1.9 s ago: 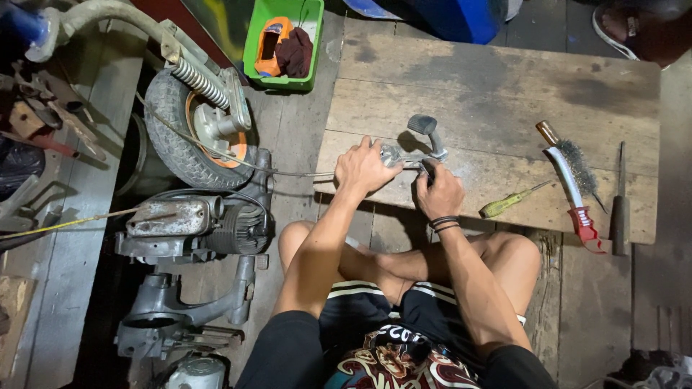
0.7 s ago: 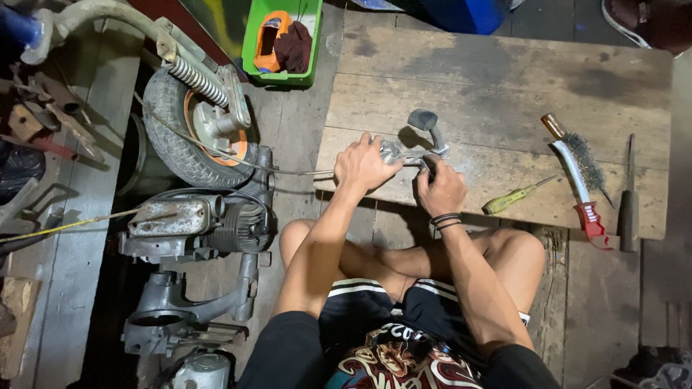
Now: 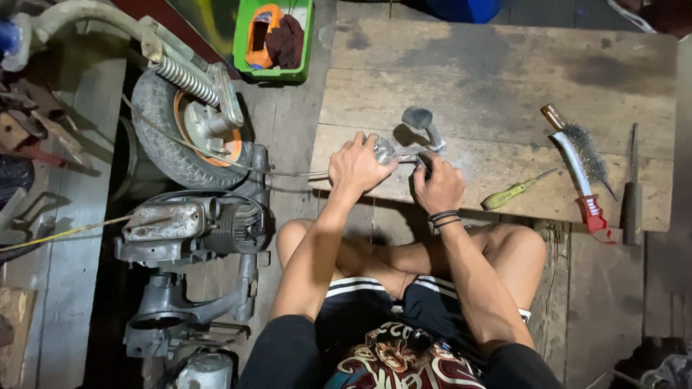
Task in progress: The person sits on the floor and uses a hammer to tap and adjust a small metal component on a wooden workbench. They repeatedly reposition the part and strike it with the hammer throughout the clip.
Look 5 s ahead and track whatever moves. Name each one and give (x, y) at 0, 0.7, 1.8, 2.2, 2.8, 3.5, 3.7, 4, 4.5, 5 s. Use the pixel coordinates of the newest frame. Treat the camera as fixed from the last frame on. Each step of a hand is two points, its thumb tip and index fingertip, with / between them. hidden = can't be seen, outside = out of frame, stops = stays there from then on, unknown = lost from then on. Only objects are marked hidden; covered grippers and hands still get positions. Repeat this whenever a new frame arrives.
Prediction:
small dark piece of sandpaper: (425, 163) (420, 168) (428, 168) (427, 169) (430, 168) (413, 173) (425, 168) (416, 168) (429, 161) (413, 163)
right hand: (420, 166)/(425, 154) (417, 169)/(421, 171) (425, 168)/(430, 174) (422, 171)/(427, 176) (427, 167)/(430, 170) (412, 176)/(419, 180) (423, 167)/(428, 174) (413, 172)/(421, 176) (427, 164)/(429, 163) (413, 169)/(417, 167)

